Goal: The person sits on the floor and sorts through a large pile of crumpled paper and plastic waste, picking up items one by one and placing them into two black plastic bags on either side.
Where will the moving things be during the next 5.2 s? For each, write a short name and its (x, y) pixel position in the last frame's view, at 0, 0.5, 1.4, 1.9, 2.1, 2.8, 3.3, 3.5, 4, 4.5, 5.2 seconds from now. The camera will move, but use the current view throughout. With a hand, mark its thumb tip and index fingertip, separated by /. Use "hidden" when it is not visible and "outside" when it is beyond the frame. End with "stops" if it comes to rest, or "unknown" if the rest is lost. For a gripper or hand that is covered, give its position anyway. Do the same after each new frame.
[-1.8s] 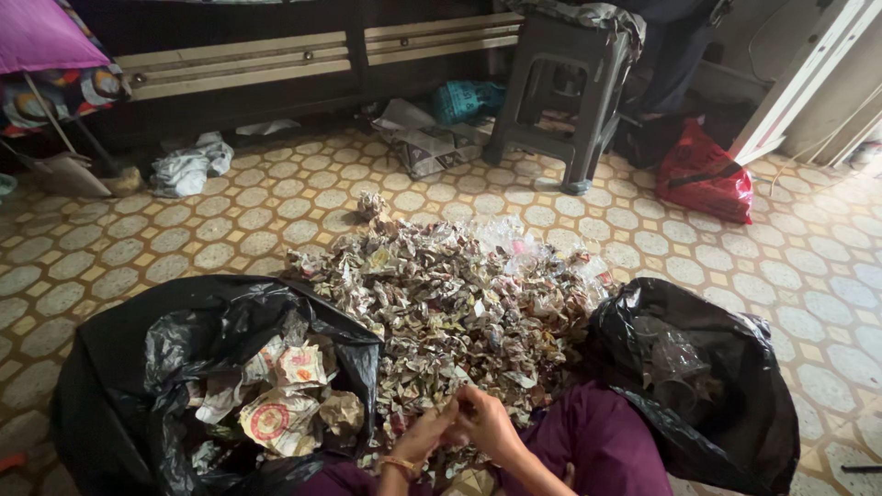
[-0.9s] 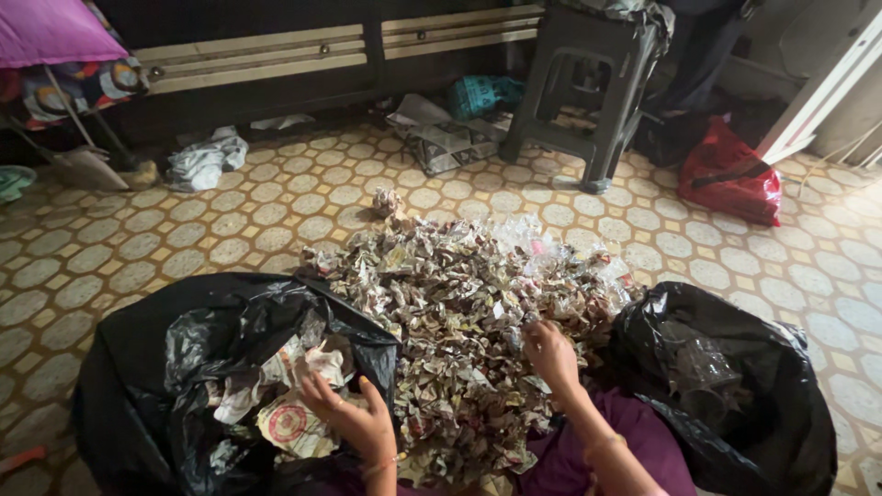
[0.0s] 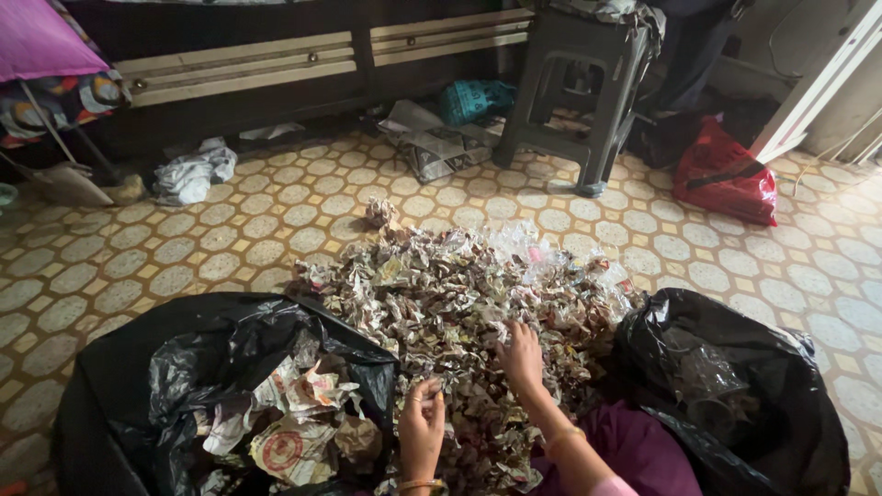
beige printed newspaper piece: (502, 332) (497, 339) (497, 417) (492, 425) (486, 429) (491, 419) (453, 421) (468, 426) (474, 433) (479, 430) (296, 391)
left hand: (439, 395)/(435, 380) (440, 399)/(436, 387) (481, 426)/(480, 411) (480, 419)/(485, 414) (459, 421)/(462, 410) (466, 421)/(461, 404) (422, 409)/(422, 407) (440, 411)/(440, 405) (443, 417)/(443, 412) (447, 414)/(438, 410) (297, 391)/(275, 382)
right hand: (498, 340)/(508, 320) (487, 366)/(485, 362) (524, 410)/(533, 387) (513, 440)/(509, 434) (522, 436)/(520, 435) (520, 422)/(515, 422) (525, 430)/(524, 435) (510, 430)/(508, 411) (539, 397)/(538, 411) (504, 421)/(498, 423) (520, 410)/(517, 419)

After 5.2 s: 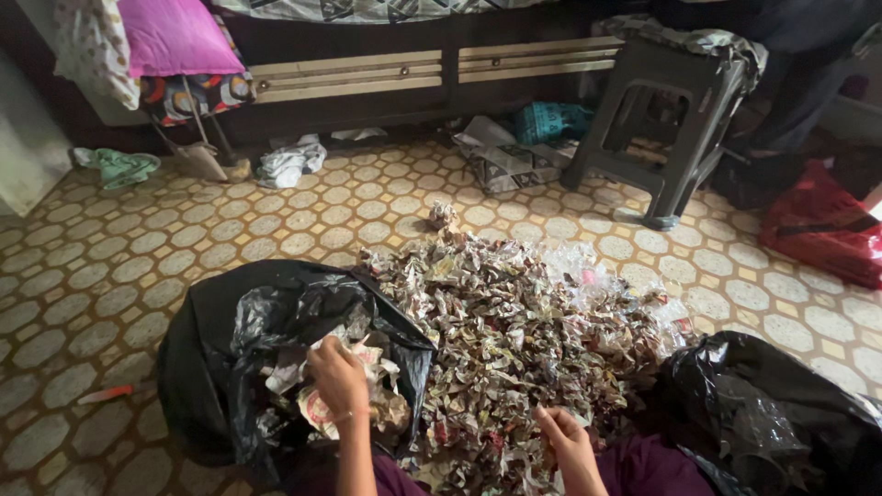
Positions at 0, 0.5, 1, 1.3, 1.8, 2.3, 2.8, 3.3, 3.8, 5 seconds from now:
beige printed newspaper piece: (345, 355) (348, 360) (349, 375) stops
newspaper piece with red and yellow print: hidden hidden (584, 325) (568, 335) (556, 395) (545, 410) (554, 413) (544, 425) (551, 414) (521, 424)
left hand: (346, 352)/(330, 340) (384, 369)/(365, 363) (477, 376)/(475, 373) (496, 391)/(494, 385) (559, 399)/(551, 376) (531, 399)/(527, 391) (567, 414)/(557, 398) (516, 396)/(517, 406) (527, 408)/(499, 383) (481, 394)/(472, 386)
right hand: (541, 413)/(537, 422) (563, 400)/(563, 402) (575, 330)/(580, 315) (566, 334)/(573, 319) (584, 411)/(579, 400) (571, 419)/(566, 415) (577, 424)/(579, 413) (578, 423)/(578, 415) (595, 414)/(594, 411) (551, 419)/(545, 413)

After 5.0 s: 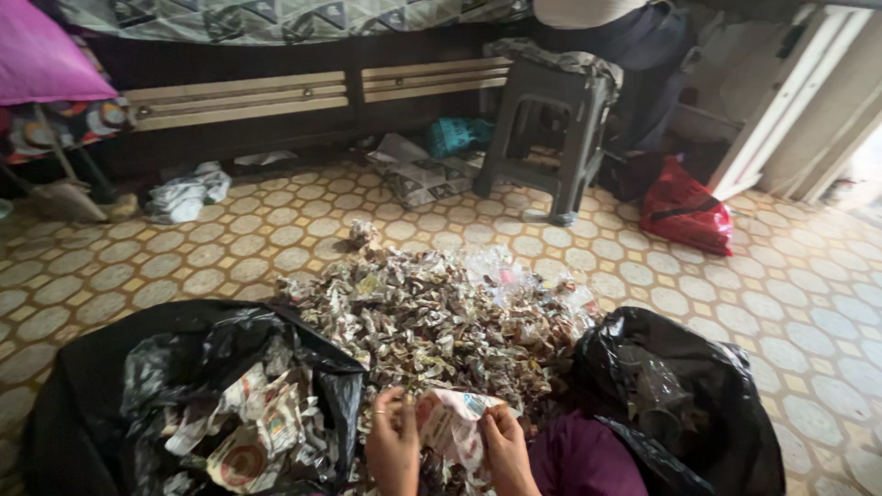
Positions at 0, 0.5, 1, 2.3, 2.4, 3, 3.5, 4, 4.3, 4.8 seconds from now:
newspaper piece with red and yellow print: (456, 422) (373, 404) (267, 399) (262, 407) stops
newspaper strip with red spots: hidden hidden hidden (430, 350) (419, 374) (452, 397) (450, 418) (460, 415) (451, 417) (462, 413)
left hand: (411, 401)/(402, 395) (328, 398)/(333, 416) (302, 401)/(264, 392) (406, 370)/(393, 354) (411, 376)/(386, 346) (408, 396)/(411, 382) (438, 413)/(428, 405) (425, 409)/(421, 402) (408, 409)/(379, 392) (404, 399)/(388, 383)
right hand: (482, 410)/(476, 406) (489, 399)/(489, 408) (477, 402)/(478, 409) (446, 357)/(445, 363) (433, 383)/(434, 387) (493, 397)/(492, 400) (489, 423)/(498, 380) (499, 424)/(491, 429) (492, 428)/(490, 438) (510, 422)/(512, 422)

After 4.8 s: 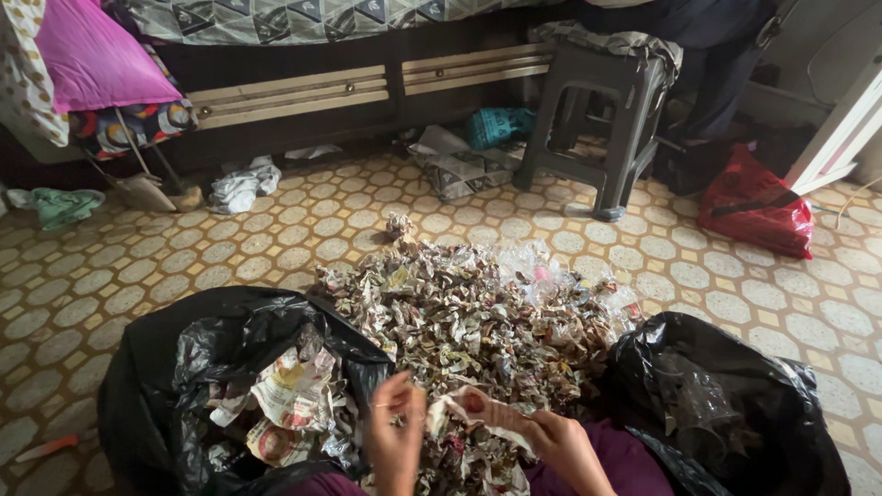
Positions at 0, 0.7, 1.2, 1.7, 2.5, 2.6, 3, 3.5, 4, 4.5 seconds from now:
newspaper strip with red spots: (480, 413) (509, 429) (500, 386) (471, 426) (482, 428) (477, 422) (473, 417) (471, 426) (360, 400) (464, 421)
torn newspaper piece with red patch: hidden hidden hidden hidden hidden hidden hidden hidden (612, 389) (478, 483)
left hand: (418, 394)/(404, 378) (461, 459)/(450, 465) (464, 406)/(426, 367) (424, 403)/(395, 378) (460, 416)/(452, 416) (443, 411)/(437, 415) (455, 407)/(443, 419) (463, 413)/(456, 419) (338, 405)/(338, 404) (478, 411)/(460, 382)
right hand: (528, 428)/(530, 427) (566, 409)/(567, 398) (554, 394)/(562, 398) (564, 390)/(573, 390) (500, 427)/(497, 424) (506, 422)/(503, 421) (503, 415)/(514, 394) (500, 416)/(498, 412) (655, 389)/(645, 381) (475, 424)/(469, 413)

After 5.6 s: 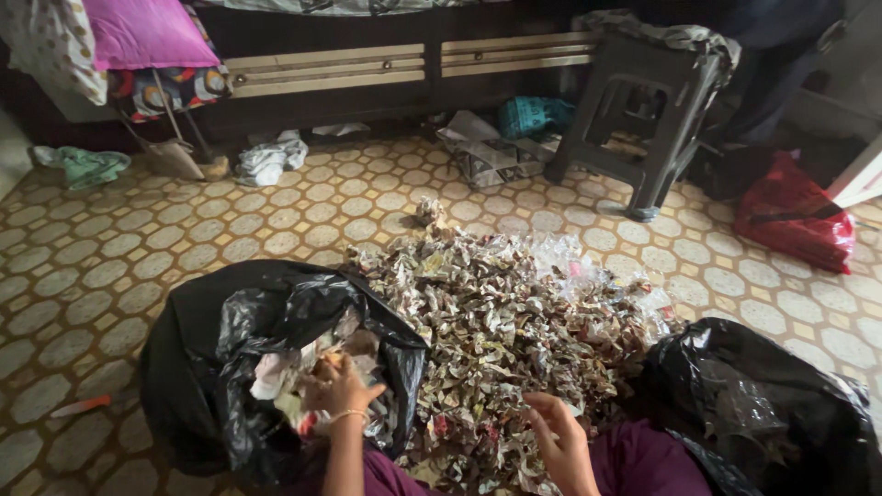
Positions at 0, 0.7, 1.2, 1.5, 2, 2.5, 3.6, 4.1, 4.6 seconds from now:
newspaper strip with red spots: (311, 376) (317, 376) (336, 367) (336, 379) stops
tiny pale paper scrap: hidden hidden (503, 342) (509, 355) (520, 400) (543, 414) (548, 427) (312, 362) hidden
left hand: (385, 384)/(344, 346) (373, 385)/(335, 343) (372, 382)/(359, 357) (376, 371)/(366, 354) (517, 399)/(515, 401) (533, 411)/(518, 419) (539, 434)/(538, 424) (333, 364)/(297, 356) (469, 382)/(471, 373)
right hand: (531, 415)/(529, 399) (537, 374)/(539, 357) (500, 352)/(495, 348) (505, 355)/(509, 350) (530, 400)/(522, 407) (547, 422)/(557, 419) (567, 417)/(565, 412) (563, 412)/(559, 407) (521, 413)/(537, 401)

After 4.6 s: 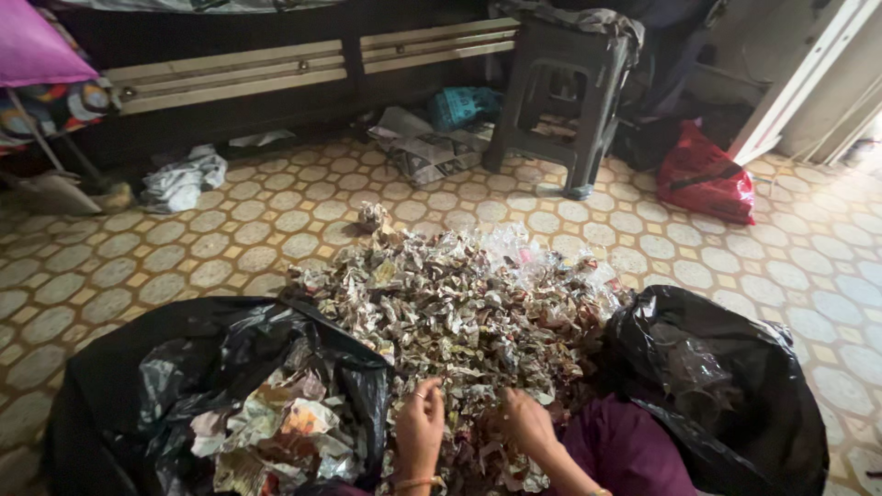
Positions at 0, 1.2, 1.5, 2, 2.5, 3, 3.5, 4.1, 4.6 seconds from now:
long colourful newspaper strip: (502, 402) (485, 399) (474, 409) (470, 418) (453, 423) (460, 407) (467, 408) (499, 420) (519, 437)
left hand: (439, 393)/(439, 384) (452, 411)/(491, 415) (469, 403)/(468, 398) (410, 399)/(412, 394) (415, 388)/(414, 381) (326, 384)/(314, 381) (323, 397)/(317, 397) (438, 337)/(438, 339) (511, 377)/(497, 361)
right hand: (494, 414)/(509, 398) (516, 404)/(506, 389) (523, 425)/(515, 402) (559, 422)/(560, 403) (513, 477)/(508, 468) (580, 430)/(575, 426) (599, 391)/(604, 391) (491, 401)/(503, 405) (505, 422)/(512, 410)

